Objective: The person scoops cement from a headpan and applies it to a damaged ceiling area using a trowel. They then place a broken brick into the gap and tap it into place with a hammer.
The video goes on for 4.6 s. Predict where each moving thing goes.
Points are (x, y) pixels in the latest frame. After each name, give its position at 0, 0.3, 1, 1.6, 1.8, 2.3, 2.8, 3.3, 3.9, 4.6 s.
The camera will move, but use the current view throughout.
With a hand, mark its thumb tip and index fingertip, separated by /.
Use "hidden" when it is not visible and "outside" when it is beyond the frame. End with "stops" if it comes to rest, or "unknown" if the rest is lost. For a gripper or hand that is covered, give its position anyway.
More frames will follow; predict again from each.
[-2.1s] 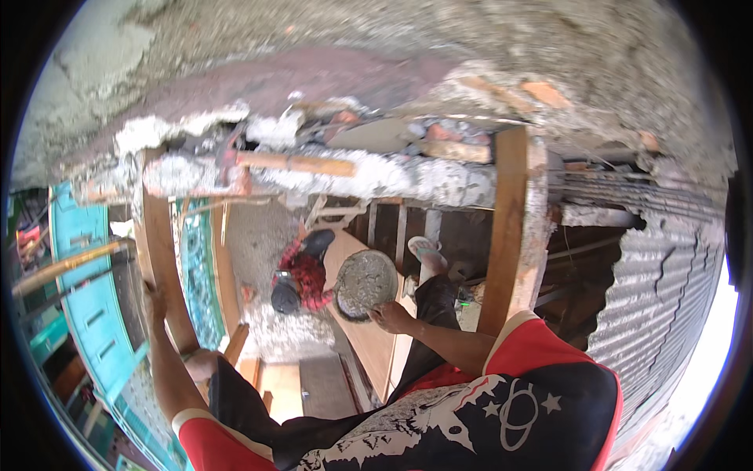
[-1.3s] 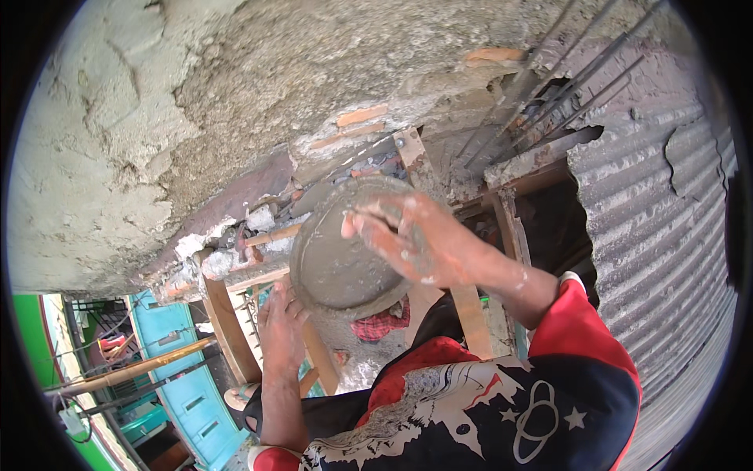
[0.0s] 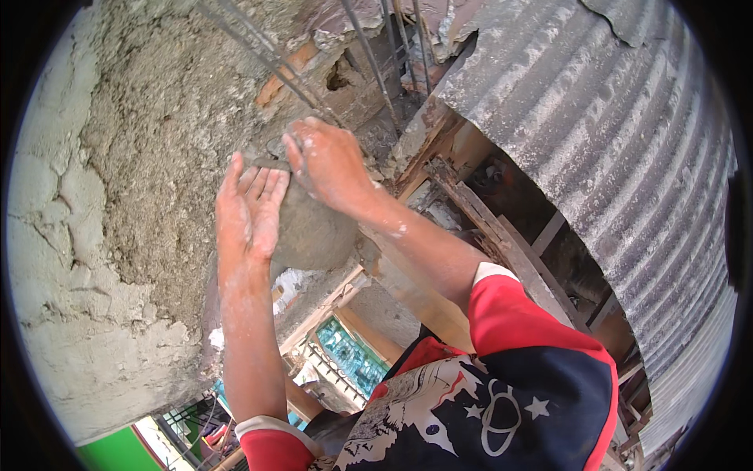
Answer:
round cement bucket: (311, 226) (303, 252) (260, 334) (345, 348) (338, 357) (337, 364) (345, 357) (344, 357) (350, 352) (350, 353)
wooden-handled trowel: (289, 249) (289, 249) (289, 249) (289, 249) (289, 249) (270, 278) (387, 209) (367, 199) (393, 224) (392, 206)
left hand: (240, 156)/(251, 169) (209, 210)/(239, 211) (285, 359)/(277, 351) (327, 367)/(324, 375) (322, 378)/(317, 384) (322, 389)/(324, 389) (330, 381)/(330, 383) (332, 381)/(329, 386) (336, 375)/(335, 378) (338, 376)/(335, 380)
right hand: (290, 143)/(297, 139) (253, 184)/(264, 190) (253, 354)/(265, 349) (304, 311)/(301, 306) (315, 236)/(299, 229) (309, 282)/(300, 258) (426, 220)/(434, 215) (394, 220)/(405, 214) (429, 237)/(435, 226) (431, 215)/(440, 207)

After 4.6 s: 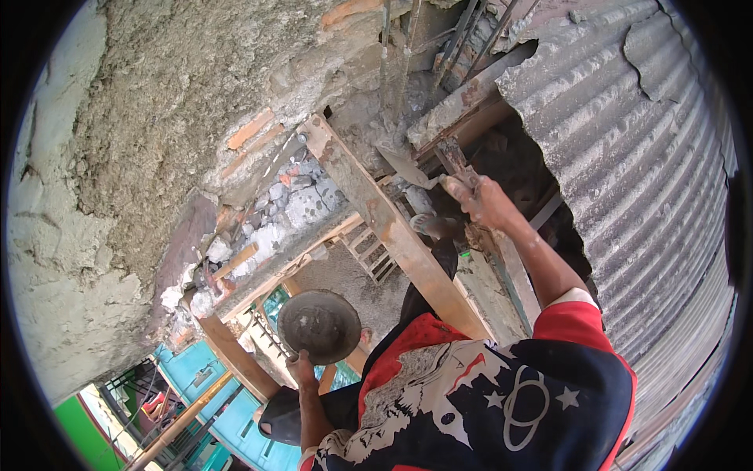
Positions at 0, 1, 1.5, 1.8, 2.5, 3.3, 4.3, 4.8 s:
round cement bucket: (319, 326) (325, 326) (322, 323) (325, 324) (326, 321) (330, 330) (296, 330) (291, 305)
wooden-handled trowel: (412, 172) (392, 162) (408, 185) (401, 175) (401, 185) (374, 106) (349, 104) (364, 96)
left hand: (304, 350)/(300, 355) (311, 349)/(306, 354) (309, 347)/(303, 351) (311, 347)/(306, 351) (311, 345)/(306, 348) (311, 354)/(305, 357) (289, 348)/(291, 350) (281, 331)/(284, 332)
right hand: (453, 188)/(456, 183) (440, 189)/(440, 177) (459, 209)/(456, 200) (449, 205)/(449, 189) (445, 214)/(440, 191) (367, 133)/(357, 138) (334, 123)/(315, 133) (354, 112)/(335, 112)

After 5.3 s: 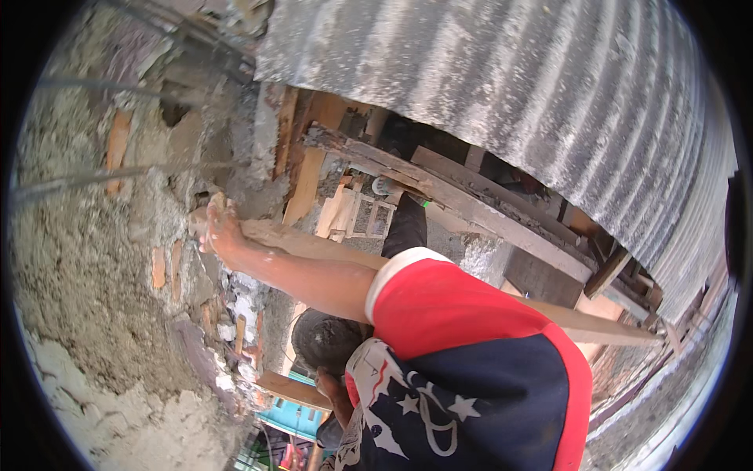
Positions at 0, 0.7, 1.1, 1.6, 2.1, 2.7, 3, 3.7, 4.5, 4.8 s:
round cement bucket: (326, 341) (304, 341) (277, 343) (288, 358) (284, 339) (282, 350) (265, 355) (265, 342) (286, 347) (271, 348)
wooden-handled trowel: (215, 179) (275, 300) (291, 296) (311, 347) (266, 284) (275, 312) (276, 299) (306, 332) (263, 234) (269, 294)
left hand: (319, 367)/(324, 368) (303, 364)/(308, 374) (279, 365)/(278, 369) (277, 381)/(278, 389) (285, 371)/(284, 377) (283, 370)/(271, 369) (266, 366)/(266, 372) (264, 373)/(261, 380) (284, 375)/(278, 379) (278, 359)/(278, 370)
right hand: (208, 199)/(213, 201) (307, 290)/(289, 278) (309, 292)/(293, 282) (333, 341)/(327, 333) (291, 276)/(318, 254) (313, 296)/(293, 287) (297, 282)/(282, 281) (323, 322)/(321, 304) (315, 236)/(306, 201) (301, 282)/(280, 277)

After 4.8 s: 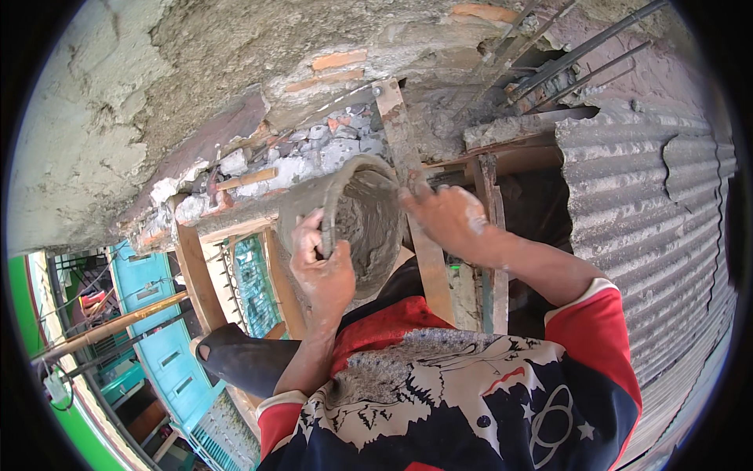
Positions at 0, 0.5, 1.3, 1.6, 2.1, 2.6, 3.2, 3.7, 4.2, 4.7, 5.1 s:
round cement bucket: (347, 228) (355, 216) (349, 230) (329, 237) (327, 238) (330, 231) (340, 224) (343, 204) (349, 229) (344, 229) (333, 219)
wooden-handled trowel: (386, 194) (375, 242) (535, 140) (520, 174) (537, 153) (514, 165) (384, 205) (368, 239) (515, 135) (382, 189) (361, 236)
left hand: (333, 242)/(325, 250) (336, 234)/(324, 241) (302, 250)/(294, 245) (281, 258)/(274, 258) (281, 258)/(274, 256) (291, 253)/(282, 251) (334, 236)/(324, 247) (298, 231)/(288, 232) (304, 251)/(294, 251) (332, 244)/(326, 246) (315, 245)/(302, 254)
right hand: (428, 218)/(413, 197) (409, 243)/(399, 237) (585, 164)/(570, 171) (560, 205)/(545, 208) (553, 190)/(536, 191) (525, 209)/(504, 201) (411, 225)/(403, 203) (416, 262)/(409, 240) (564, 170)/(551, 172) (430, 212)/(411, 190) (410, 246)/(395, 223)

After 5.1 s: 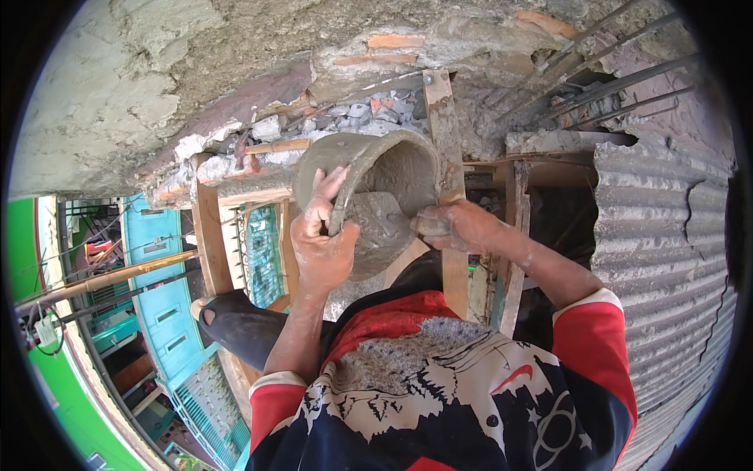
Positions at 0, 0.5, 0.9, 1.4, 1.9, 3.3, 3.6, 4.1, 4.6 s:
round cement bucket: (371, 198) (374, 188) (377, 195) (377, 193) (381, 179) (377, 189) (379, 194) (376, 200) (319, 204)
wooden-handled trowel: (388, 220) (428, 218) (545, 139) (396, 213) (409, 208) (394, 213) (411, 190) (390, 224) (508, 198)
left hand: (347, 222)/(333, 228) (325, 212)/(314, 203) (331, 214)/(322, 207) (354, 210)/(349, 203) (365, 212)/(357, 218) (337, 208)/(333, 189) (365, 217)/(362, 225) (323, 214)/(317, 199) (279, 212)/(273, 209)
right hand: (436, 238)/(425, 213) (497, 258)/(489, 230) (599, 191)/(594, 178) (453, 226)/(434, 202) (443, 236)/(439, 207) (449, 241)/(427, 217) (442, 229)/(431, 202) (452, 267)/(440, 252) (532, 247)/(529, 238)

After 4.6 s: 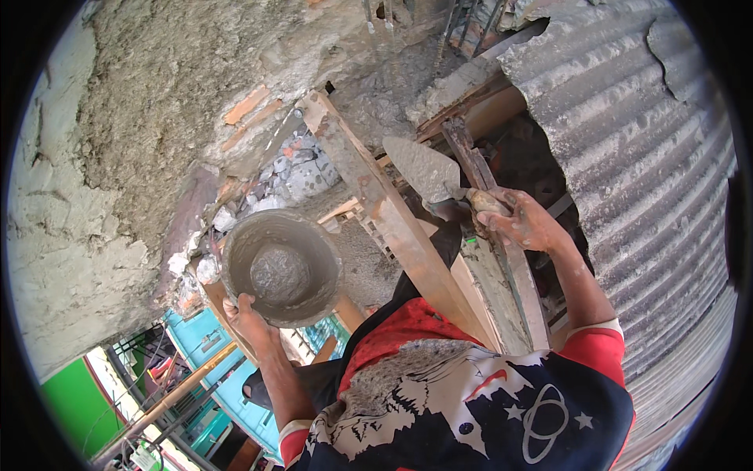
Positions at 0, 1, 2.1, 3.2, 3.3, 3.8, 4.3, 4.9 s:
round cement bucket: (282, 268) (279, 291) (325, 288) (258, 330) (258, 330) hidden hidden hidden
wooden-handled trowel: (433, 177) (401, 150) (354, 133) (258, 256) (243, 292) (228, 331) (230, 324) (254, 317)
whitish broken brick piece: (224, 220) (224, 220) (224, 220) (224, 220) (224, 220) (224, 220) (227, 216) (293, 197)
left hand: (247, 296)/(240, 297) (258, 318)/(252, 317) (319, 308)/(321, 317) (274, 297)/(293, 278) (263, 304)/(280, 285) (227, 314)/(240, 302) (234, 307)/(246, 297) (271, 308)/(279, 305)
right hand: (481, 216)/(482, 202) (440, 205)/(429, 172) (388, 202)/(391, 178) (301, 279)/(293, 262) (285, 304)/(273, 292) (238, 210)/(252, 197) (236, 209)/(230, 195) (312, 209)/(324, 165)

